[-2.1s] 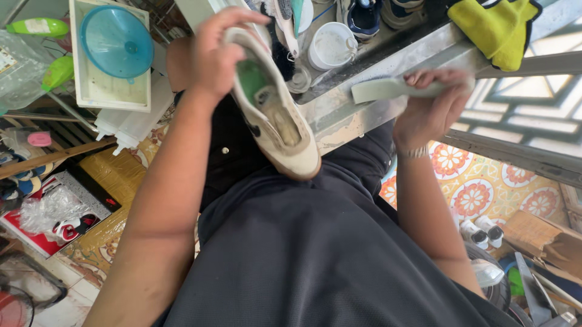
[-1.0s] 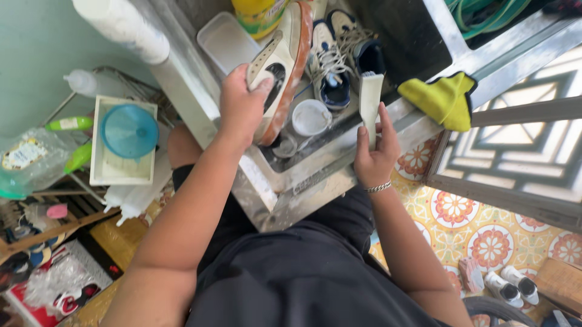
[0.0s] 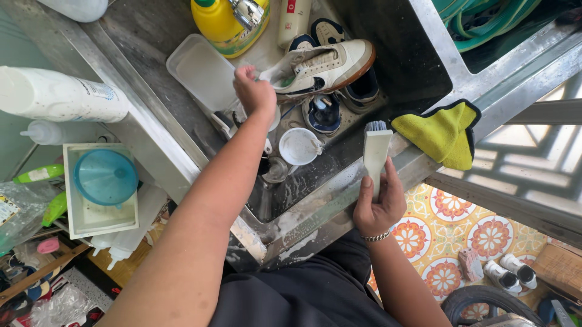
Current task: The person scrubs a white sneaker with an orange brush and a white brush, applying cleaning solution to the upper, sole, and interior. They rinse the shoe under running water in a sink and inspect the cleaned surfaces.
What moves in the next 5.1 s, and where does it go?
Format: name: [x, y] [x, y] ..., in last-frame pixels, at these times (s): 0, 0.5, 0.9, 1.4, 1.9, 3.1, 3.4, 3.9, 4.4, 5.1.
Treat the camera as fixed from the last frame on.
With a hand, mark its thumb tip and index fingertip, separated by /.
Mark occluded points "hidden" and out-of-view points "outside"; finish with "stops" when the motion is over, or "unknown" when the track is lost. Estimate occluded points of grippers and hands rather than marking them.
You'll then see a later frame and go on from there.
white sneaker with brown gum sole: [316, 71] [320, 71] [243, 130] [223, 214] [270, 252] [280, 248] stops
white scrub brush: [376, 156] [370, 153] [302, 154] [314, 180] [330, 218] [312, 216] [334, 199] [340, 219] [318, 240] [337, 201]
left hand: [257, 81]/[250, 67] [284, 96]/[289, 69] [218, 181]/[209, 136] [190, 249]/[202, 234] [255, 281]/[228, 259] [264, 277]/[239, 258] stops
right hand: [368, 178]/[389, 159] [360, 171]/[385, 153] [322, 174]/[312, 156] [300, 155]/[300, 145] [338, 246]/[339, 219] [322, 238]/[319, 215] [337, 222]/[338, 215] [343, 238]/[344, 214] [326, 267]/[326, 241] [340, 222]/[342, 200]

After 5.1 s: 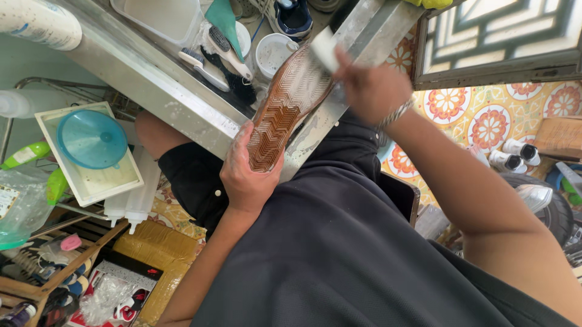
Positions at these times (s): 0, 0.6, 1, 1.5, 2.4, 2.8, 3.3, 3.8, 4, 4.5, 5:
white sneaker with brown gum sole: [287, 105] [285, 103] [288, 103] [288, 96] [212, 83] [244, 92] [250, 96] [250, 91] [251, 92] [249, 97] [254, 97]
white scrub brush: [328, 53] [310, 90] [294, 103] [284, 113] [282, 49] [276, 85] [253, 108] [244, 133] [244, 132] [253, 104] [276, 102]
left hand: [280, 147]/[249, 125] [281, 146]/[246, 121] [285, 149]/[247, 125] [281, 144]/[245, 125] [227, 129]/[183, 124] [256, 131]/[215, 115] [263, 132]/[224, 116] [259, 129]/[223, 118] [255, 125]/[224, 113] [264, 132]/[226, 119] [259, 129]/[228, 117]
right hand: [337, 74]/[334, 52] [327, 109]/[319, 83] [316, 128]/[302, 99] [316, 121]/[296, 109] [280, 52]/[289, 45] [304, 100]/[278, 54] [269, 126]/[245, 103] [269, 141]/[245, 124] [272, 129]/[244, 108] [270, 122]/[250, 100] [287, 130]/[272, 106]

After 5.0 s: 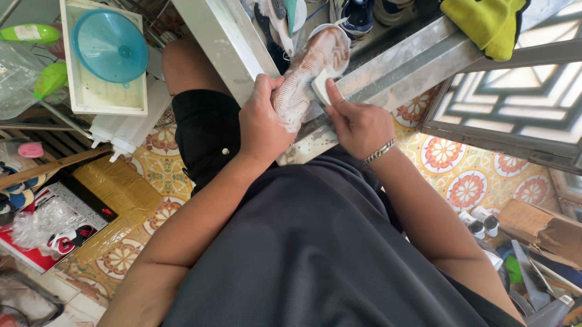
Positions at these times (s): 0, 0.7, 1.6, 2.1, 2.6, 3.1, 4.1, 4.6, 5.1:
white sneaker with brown gum sole: [309, 77] [316, 73] [284, 100] [278, 105] [278, 106] [281, 117] [314, 16] outside outside
white scrub brush: [325, 91] [290, 107] [291, 111] [275, 121] [321, 76] [291, 120] [337, 42] [334, 51] [330, 59]
left hand: [299, 109]/[279, 86] [305, 111]/[278, 86] [269, 142]/[238, 123] [263, 143]/[237, 127] [276, 153]/[239, 127] [270, 158]/[255, 110] [301, 87]/[275, 18] [348, 8]/outside outside
right hand: [323, 120]/[319, 93] [311, 126]/[297, 99] [306, 130]/[298, 99] [299, 126]/[290, 108] [322, 109]/[311, 87] [312, 136]/[304, 106] [347, 45]/[347, 37] outside outside

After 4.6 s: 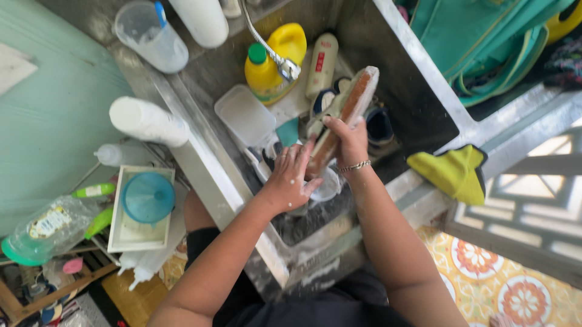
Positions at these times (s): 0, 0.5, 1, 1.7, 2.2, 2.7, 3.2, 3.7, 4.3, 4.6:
white sneaker with brown gum sole: [341, 120] [348, 104] [321, 122] [302, 142] [307, 135] [312, 123] [312, 113] [314, 100] [324, 79] [337, 70]
left hand: [318, 176]/[309, 136] outside [299, 41]/[296, 33] [294, 103]/[300, 99] [288, 87]/[293, 94] [295, 92]/[302, 91] [292, 90]/[302, 85] [302, 89]/[305, 87] [301, 84]/[304, 89] [298, 91]/[303, 94]
right hand: [329, 119]/[336, 110] [340, 103]/[343, 95] [309, 116]/[320, 116] [295, 128]/[316, 116] [301, 116]/[307, 117] [309, 106]/[310, 103] [311, 97]/[309, 92] [316, 91]/[318, 81] [322, 78]/[328, 66] [334, 73]/[341, 62]

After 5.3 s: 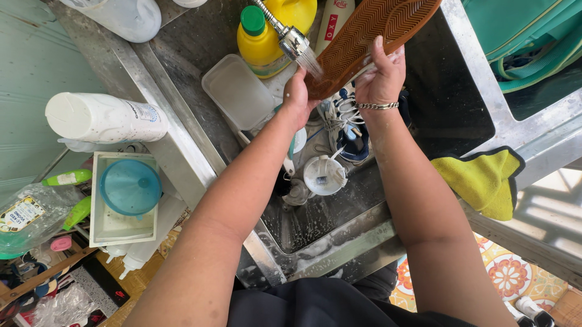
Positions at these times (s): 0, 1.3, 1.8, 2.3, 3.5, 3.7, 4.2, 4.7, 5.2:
white sneaker with brown gum sole: [368, 41] [330, 63] [362, 46] [357, 51] [339, 56] [330, 54] [329, 52] [337, 55] [338, 52]
left hand: [302, 66]/[319, 67] [314, 54]/[317, 63] [337, 44]/[337, 56] [342, 52]/[349, 53] [338, 61]/[336, 62] [329, 49]/[330, 63] [328, 50]/[329, 69] [343, 60]/[337, 72] [332, 54]/[333, 56]
right hand: [381, 38]/[385, 28] [323, 70]/[336, 51] [344, 57]/[390, 40] [350, 60]/[383, 43] [344, 58]/[344, 47] [337, 60]/[340, 46] [338, 59]/[338, 46] [348, 54]/[343, 45] [341, 57]/[342, 45]

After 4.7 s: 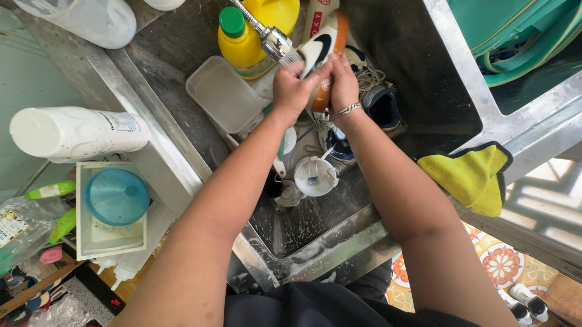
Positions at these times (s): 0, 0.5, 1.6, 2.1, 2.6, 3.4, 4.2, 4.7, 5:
white sneaker with brown gum sole: [324, 55] [324, 52] [314, 45] [334, 32] [354, 48] [318, 95] [316, 107] [319, 100] [318, 106]
left hand: [329, 61]/[324, 73] [318, 55]/[319, 56] [315, 49]/[310, 71] [322, 57]/[331, 53] [319, 62]/[330, 53] [308, 112]/[317, 113] [309, 65]/[295, 65] [298, 67]/[298, 54] [317, 68]/[300, 59]
right hand: [335, 53]/[330, 43] [328, 56]/[328, 43] [318, 57]/[319, 45] [334, 42]/[375, 3] [341, 63]/[391, 26] [318, 84]/[322, 93] [312, 111]/[318, 99] [316, 105]/[324, 87] [318, 110]/[330, 92]

